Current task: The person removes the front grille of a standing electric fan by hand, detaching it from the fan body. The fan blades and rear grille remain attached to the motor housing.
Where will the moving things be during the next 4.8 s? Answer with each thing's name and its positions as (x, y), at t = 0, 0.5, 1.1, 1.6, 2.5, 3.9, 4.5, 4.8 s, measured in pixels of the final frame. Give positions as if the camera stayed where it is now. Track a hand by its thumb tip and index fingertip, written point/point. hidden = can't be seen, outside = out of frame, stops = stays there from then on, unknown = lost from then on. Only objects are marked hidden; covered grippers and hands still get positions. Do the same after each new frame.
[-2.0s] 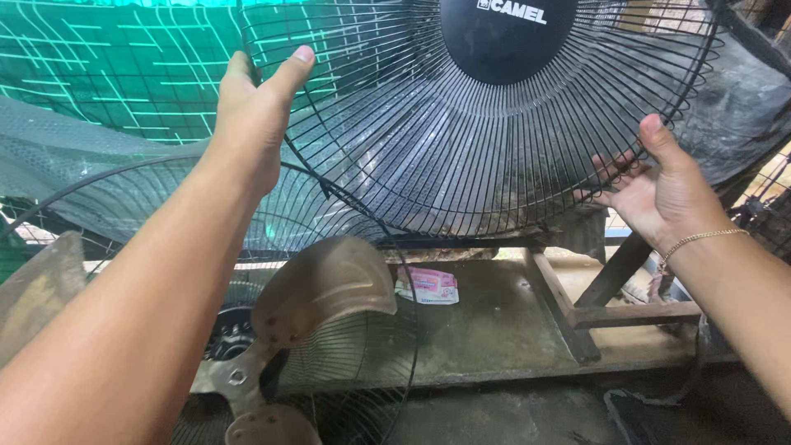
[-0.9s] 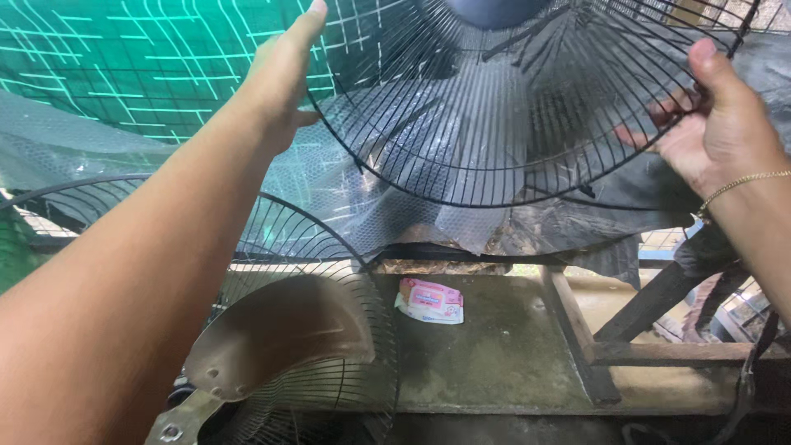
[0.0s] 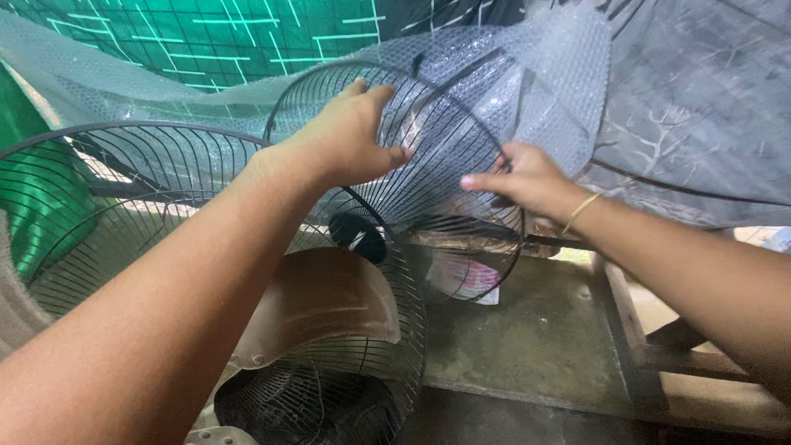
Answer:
black wire front fan grille: (383, 198) (373, 238) (380, 237) (386, 240) (371, 239) hidden hidden hidden
pink and white wet wipes pack: (466, 279) (466, 279) (460, 271) (461, 268) (503, 290) (442, 168) stops
standing fan with metal blades and rear grille: (229, 414) (229, 414) (229, 414) (229, 414) (229, 414) (257, 355) (274, 342) (279, 342)
left hand: (405, 156)/(386, 81) (435, 218)/(439, 158) (400, 198)/(424, 162) (395, 207)/(410, 159) (377, 199)/(410, 158) (334, 155)/(298, 150) (323, 133)/(298, 145) (324, 134)/(302, 145)
right hand: (466, 183)/(489, 176) (444, 207)/(444, 191) (483, 283)/(482, 279) (478, 286)/(478, 282) (520, 306)/(514, 298) (453, 205)/(453, 178) stops

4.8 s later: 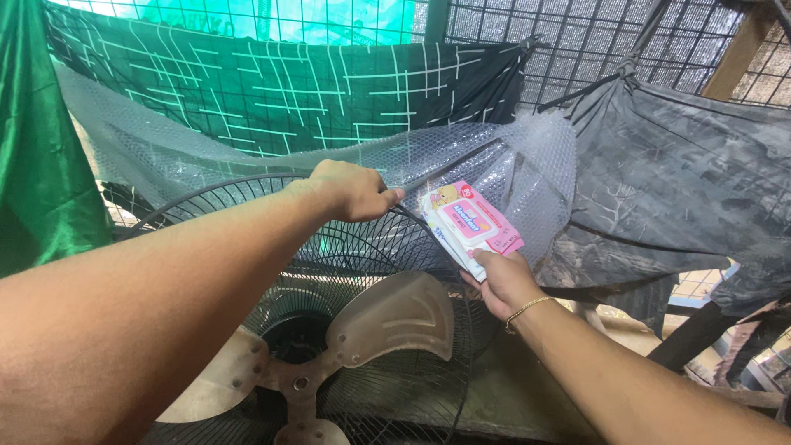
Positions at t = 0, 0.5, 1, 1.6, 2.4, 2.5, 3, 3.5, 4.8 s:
left hand: (401, 194)/(373, 201) (399, 193)/(373, 201) (400, 194)/(377, 201) (399, 195)/(378, 201) (401, 196)/(380, 200) (402, 196)/(380, 200) (401, 195)/(381, 199) (401, 195)/(381, 199) (370, 221)/(376, 190)

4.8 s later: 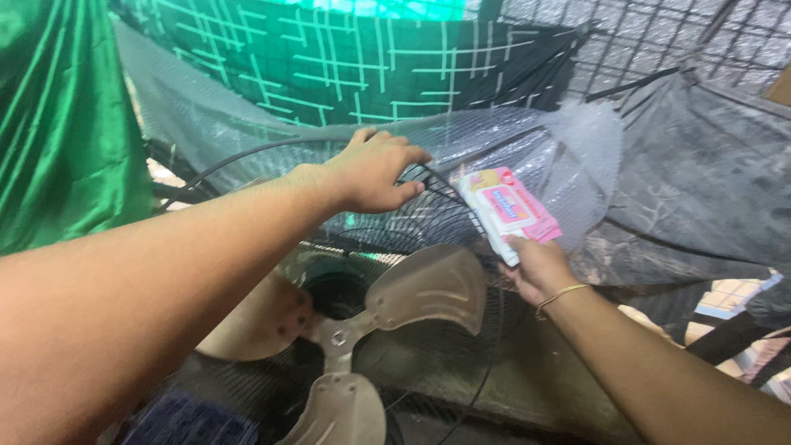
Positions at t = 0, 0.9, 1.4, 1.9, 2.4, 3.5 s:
pink and white wet wipes pack: (508, 211) (523, 213) (542, 227) (560, 235) (577, 229) (339, 329)
standing fan with metal blades and rear grille: (339, 337) (347, 335) (347, 333) (336, 336) (335, 337) (217, 375)
left hand: (416, 192)/(424, 161) (232, 173)/(232, 152) (216, 187)/(215, 156) (207, 196)/(205, 163) (199, 202)/(192, 164) (312, 375)/(294, 305)
right hand: (508, 238)/(508, 224) (522, 242)/(520, 230) (544, 246)/(540, 242) (575, 244)/(564, 240) (603, 243)/(585, 236) (409, 311)/(366, 297)

